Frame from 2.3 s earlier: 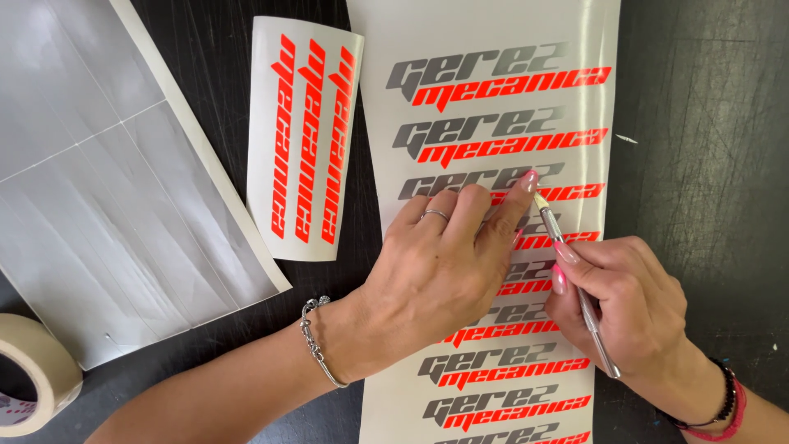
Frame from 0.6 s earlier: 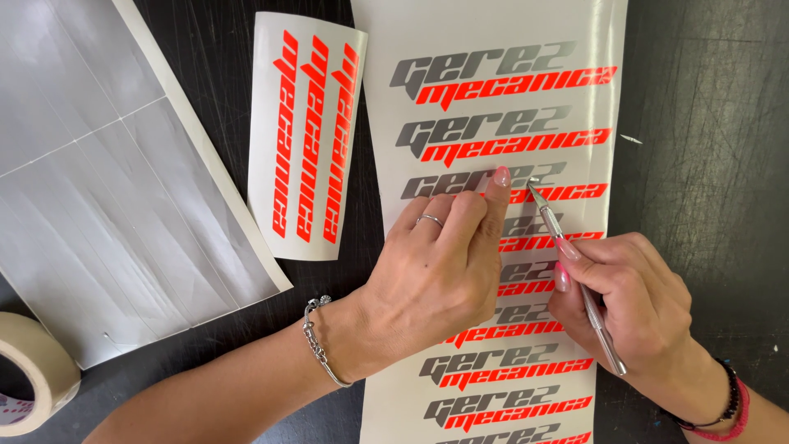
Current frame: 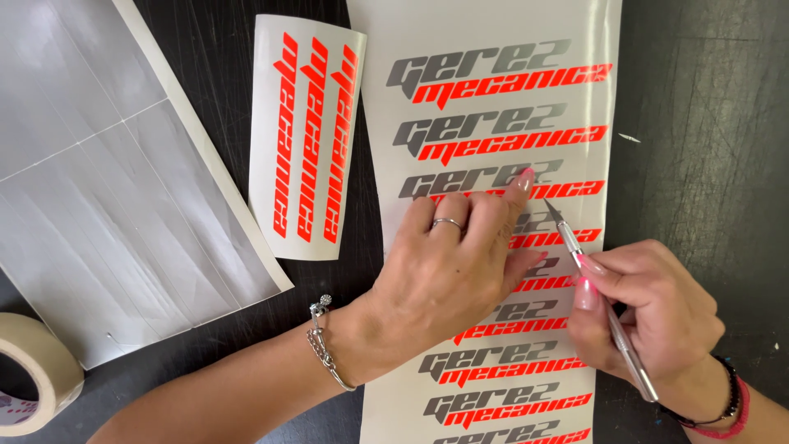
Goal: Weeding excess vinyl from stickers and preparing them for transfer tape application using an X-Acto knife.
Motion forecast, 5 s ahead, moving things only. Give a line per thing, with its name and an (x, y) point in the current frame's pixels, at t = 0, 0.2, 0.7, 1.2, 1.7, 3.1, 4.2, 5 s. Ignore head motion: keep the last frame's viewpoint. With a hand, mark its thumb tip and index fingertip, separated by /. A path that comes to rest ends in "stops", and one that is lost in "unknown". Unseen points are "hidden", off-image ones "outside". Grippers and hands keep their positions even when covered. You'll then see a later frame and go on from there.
silver X-Acto knife: (599, 300) (601, 295) (605, 293) (597, 286) (589, 281) (593, 284) stops
left hand: (549, 246)/(528, 171) (561, 250)/(528, 168) (559, 252)/(538, 170) (553, 249)/(533, 172) (544, 237)/(530, 173) (536, 233)/(514, 168) (515, 222)/(514, 183) (516, 223)/(515, 182)

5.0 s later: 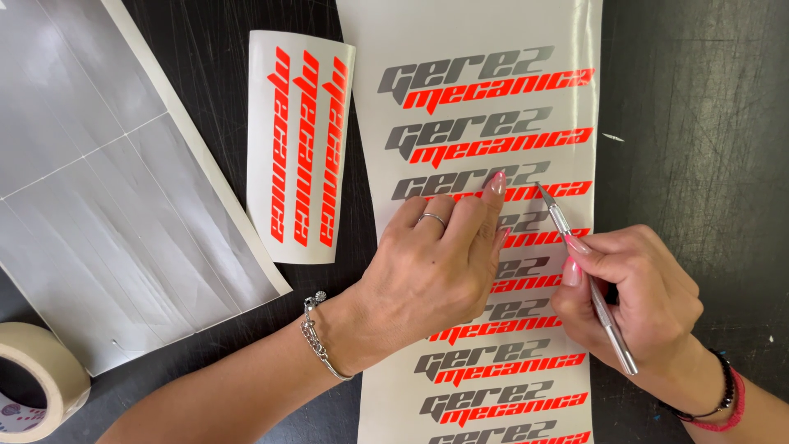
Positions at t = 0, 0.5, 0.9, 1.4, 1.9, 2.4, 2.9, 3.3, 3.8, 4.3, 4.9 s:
silver X-Acto knife: (586, 279) (585, 279) (644, 242) (683, 165) (676, 170) (676, 170) (679, 178) (680, 177) (700, 190) (599, 248) (660, 248)
left hand: (502, 221)/(500, 181) (544, 258)/(527, 176) (546, 262)/(547, 175) (546, 265)/(518, 188) (534, 232)/(529, 160) (557, 253)/(548, 159) (552, 255)/(553, 169) (517, 239)/(520, 187) (535, 243)/(535, 178) (522, 227)/(503, 210) (512, 220)/(491, 224)
right hand: (578, 255)/(579, 254) (577, 257)/(579, 256) (626, 227)/(630, 212) (662, 151)/(634, 155) (655, 160)/(625, 162) (647, 157)/(618, 165) (653, 163)/(620, 175) (655, 162)/(622, 171) (682, 171)/(661, 171) (576, 241)/(569, 185) (656, 235)/(663, 155)

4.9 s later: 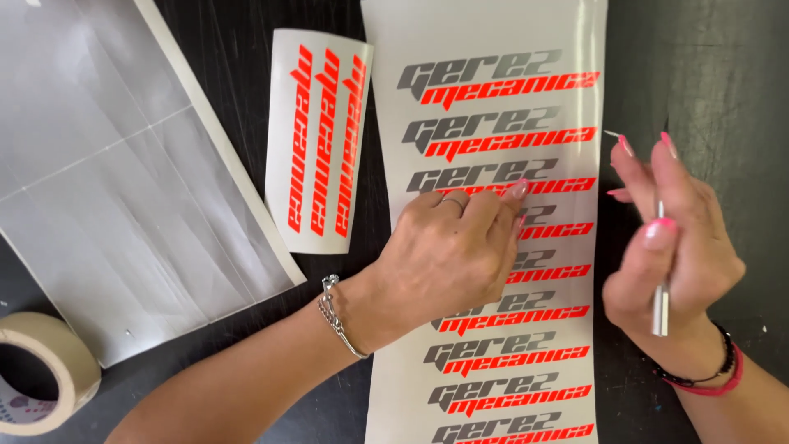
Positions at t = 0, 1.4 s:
silver X-Acto knife: (662, 231) (590, 252)
right hand: (659, 217)/(664, 146) (571, 225)/(575, 217)

